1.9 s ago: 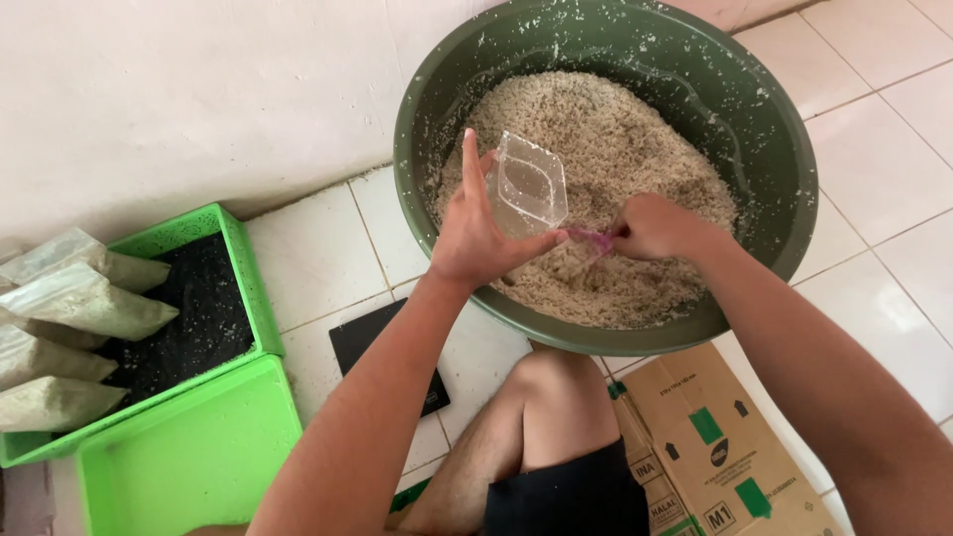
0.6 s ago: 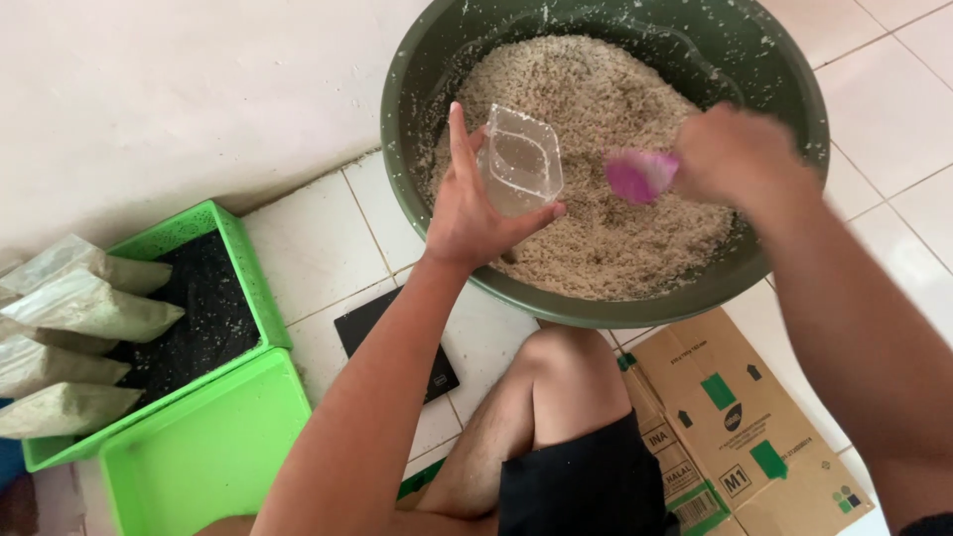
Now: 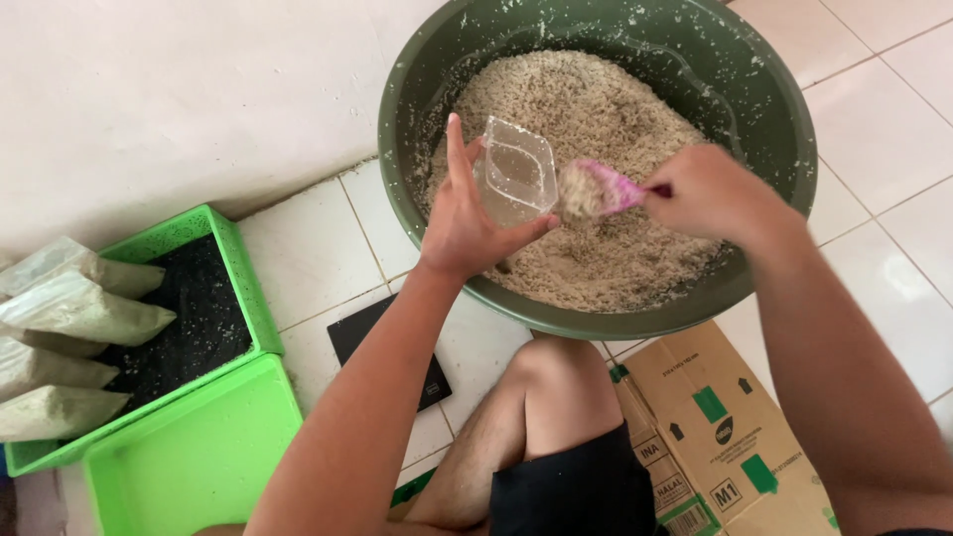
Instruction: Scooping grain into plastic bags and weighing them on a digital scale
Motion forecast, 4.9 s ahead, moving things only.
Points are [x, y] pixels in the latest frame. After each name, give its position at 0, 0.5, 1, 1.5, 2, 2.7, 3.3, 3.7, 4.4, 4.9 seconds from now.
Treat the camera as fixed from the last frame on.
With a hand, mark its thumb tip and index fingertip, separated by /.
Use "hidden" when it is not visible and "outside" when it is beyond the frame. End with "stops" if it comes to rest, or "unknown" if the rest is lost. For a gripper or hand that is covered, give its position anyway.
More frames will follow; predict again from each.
pink plastic scoop: [610, 189] [576, 135] [733, 160] [628, 217] [606, 213] [606, 120] [630, 126] [568, 231] [584, 118] [630, 133]
right hand: [652, 206]/[684, 227] [634, 162]/[627, 166] [830, 176]/[835, 169] [673, 227]/[685, 237] [637, 220]/[645, 218] [688, 156]/[669, 128] [705, 135]/[697, 139] [584, 230]/[617, 247] [654, 157]/[632, 133] [706, 150]/[692, 150]

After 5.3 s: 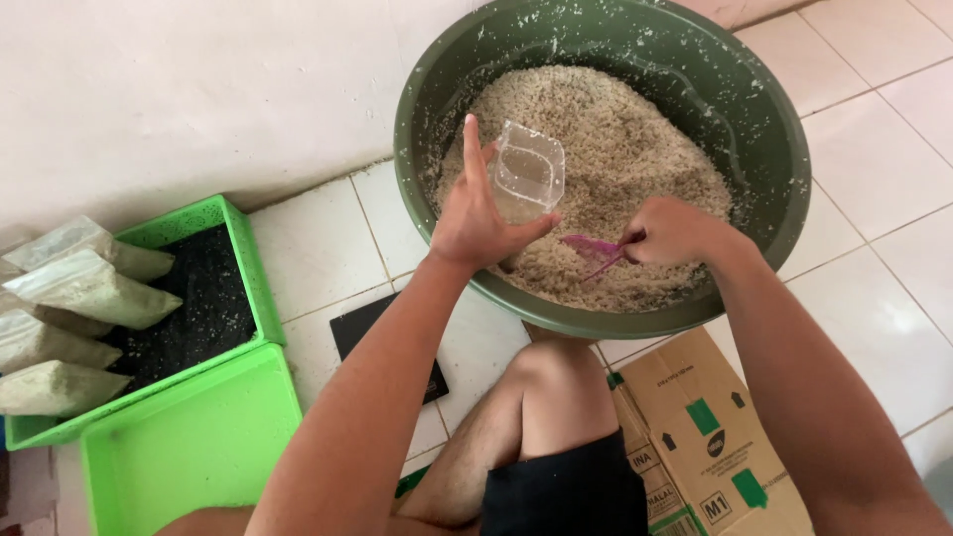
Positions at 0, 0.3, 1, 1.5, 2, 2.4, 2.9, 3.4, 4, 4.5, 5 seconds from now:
pink plastic scoop: [599, 253] [612, 212] [592, 133] [565, 253] [623, 137] [564, 152] [598, 258] [615, 205] [576, 141] [570, 236] [607, 147]
right hand: [619, 243]/[658, 257] [667, 226]/[656, 223] [652, 152]/[662, 169] [582, 240]/[619, 257] [689, 179]/[674, 155] [645, 173]/[630, 178] [624, 244]/[655, 261] [670, 227]/[657, 219] [639, 170]/[638, 185] [590, 224]/[616, 241] [676, 174]/[665, 157]

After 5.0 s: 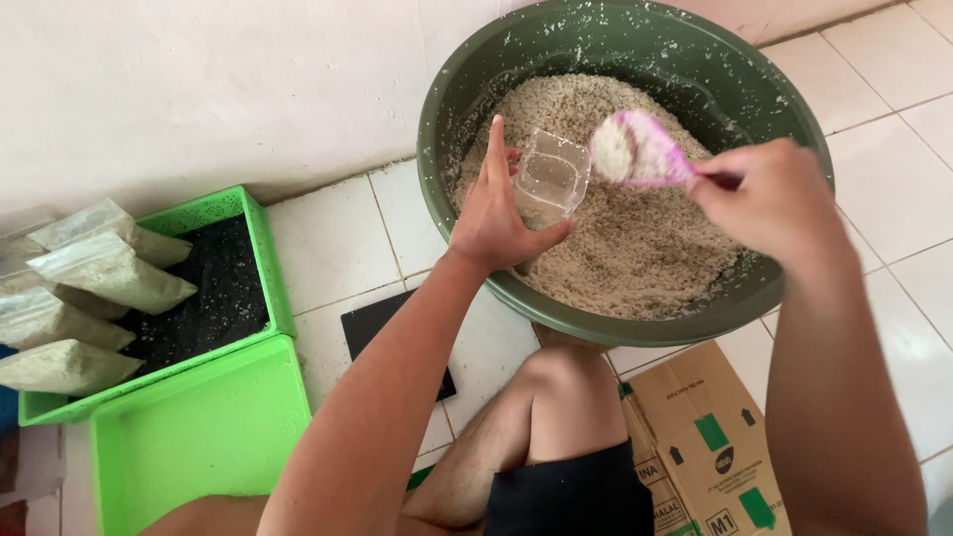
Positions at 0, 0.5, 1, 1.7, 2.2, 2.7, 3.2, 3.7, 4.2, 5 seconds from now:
clear plastic zip bag: [551, 179] [551, 178] [550, 179] [547, 179] [545, 178] [544, 199] [567, 198] [586, 209] [585, 196] [362, 339]
pink plastic scoop: [646, 153] [631, 126] [614, 258] [642, 132] [664, 175] [643, 257] stops
left hand: [570, 222]/[492, 121] [570, 223]/[491, 122] [572, 223]/[494, 115] [567, 221]/[493, 122] [563, 223]/[489, 120] [506, 180]/[527, 152] [535, 161]/[537, 159] [552, 179]/[552, 174] [542, 165]/[544, 162] [300, 350]/[301, 350]
right hand: [703, 186]/[692, 169] [697, 160]/[687, 158] [637, 250]/[660, 269] [720, 173]/[699, 145] [738, 214]/[717, 203] [560, 236]/[570, 230] [616, 201]/[610, 196] [646, 200]/[636, 203] [651, 191]/[648, 190] [408, 315]/[412, 322]

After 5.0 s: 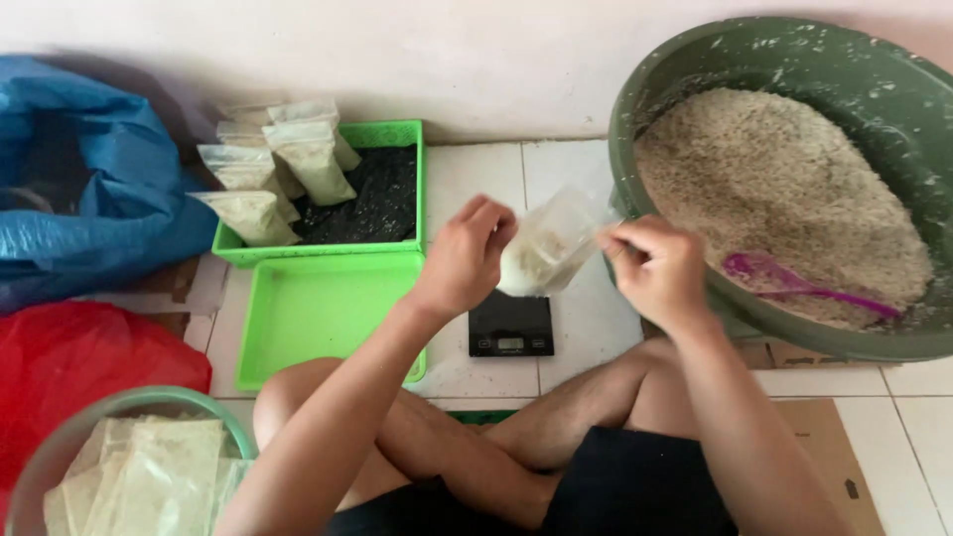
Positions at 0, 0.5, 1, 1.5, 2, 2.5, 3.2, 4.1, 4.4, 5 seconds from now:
clear plastic zip bag: [548, 247] [506, 275] [514, 276] [518, 285] [519, 286] [518, 279] [516, 276] stops
pink plastic scoop: [789, 283] [789, 283] [789, 283] [789, 283] [789, 283] [778, 273] [751, 246] [761, 193] [676, 193] [553, 251]
left hand: [510, 232]/[510, 233] [477, 280]/[479, 281] [473, 293]/[470, 280] [481, 305]/[483, 291] [473, 304]/[475, 286] [466, 287]/[464, 289] [470, 286]/[461, 277] [471, 288]/[470, 250] [479, 277]/[473, 237] [479, 271]/[462, 225]
right hand: [599, 236]/[602, 241] [544, 277]/[541, 273] [545, 297]/[539, 271] [543, 297]/[540, 293] [559, 310]/[551, 289] [819, 281]/[843, 290] [788, 255]/[784, 263] [816, 228]/[805, 238] [726, 232]/[718, 231] [588, 262]/[580, 250]

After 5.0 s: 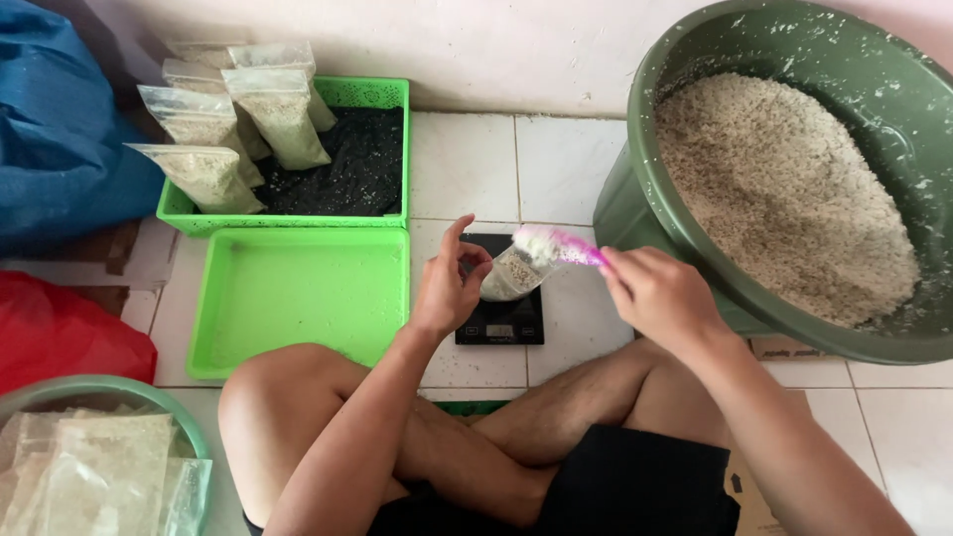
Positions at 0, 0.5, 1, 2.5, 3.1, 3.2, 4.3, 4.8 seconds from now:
pink plastic scoop: [563, 249] [647, 198] [812, 159] [744, 169] [571, 237] [567, 238] [788, 163] [719, 206]
left hand: [487, 269]/[471, 217] [483, 274]/[482, 225] [466, 296]/[466, 268] [483, 277]/[488, 238] [488, 270]/[489, 238] [489, 271]/[488, 237] [460, 338]/[456, 309] [463, 336]/[456, 305]
right hand: [611, 266]/[603, 253] [702, 225]/[694, 213] [863, 200]/[849, 190] [806, 217]/[790, 221] [615, 260]/[602, 248] [610, 258]/[599, 244] [820, 203]/[814, 208] [747, 219]/[746, 232]

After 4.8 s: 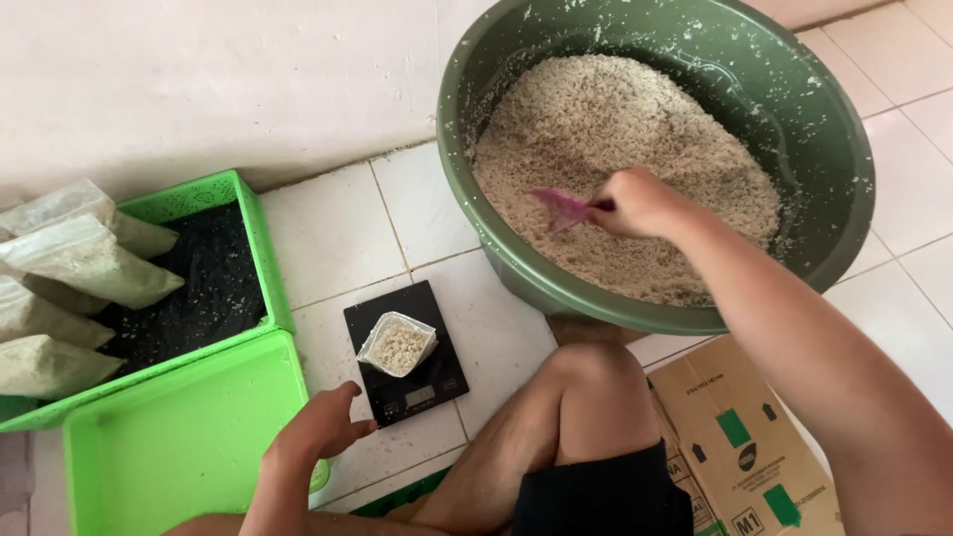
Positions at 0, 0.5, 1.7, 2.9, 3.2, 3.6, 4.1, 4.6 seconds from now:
pink plastic scoop: [566, 208] [596, 172] [497, 226] [568, 136] [623, 133] [592, 223] [599, 186] [605, 178]
left hand: [368, 429]/[355, 395] [367, 430]/[351, 409] [350, 374]/[325, 327] [343, 376]/[324, 338] [347, 382]/[330, 347] [359, 375]/[338, 343] [354, 374]/[336, 340] [350, 379]/[332, 343]
right hand: [594, 213]/[600, 225] [632, 189]/[640, 183] [558, 263]/[552, 256] [620, 171]/[608, 158] [674, 161]/[670, 143] [614, 225]/[624, 234] [630, 198]/[638, 209] [634, 193]/[643, 190]

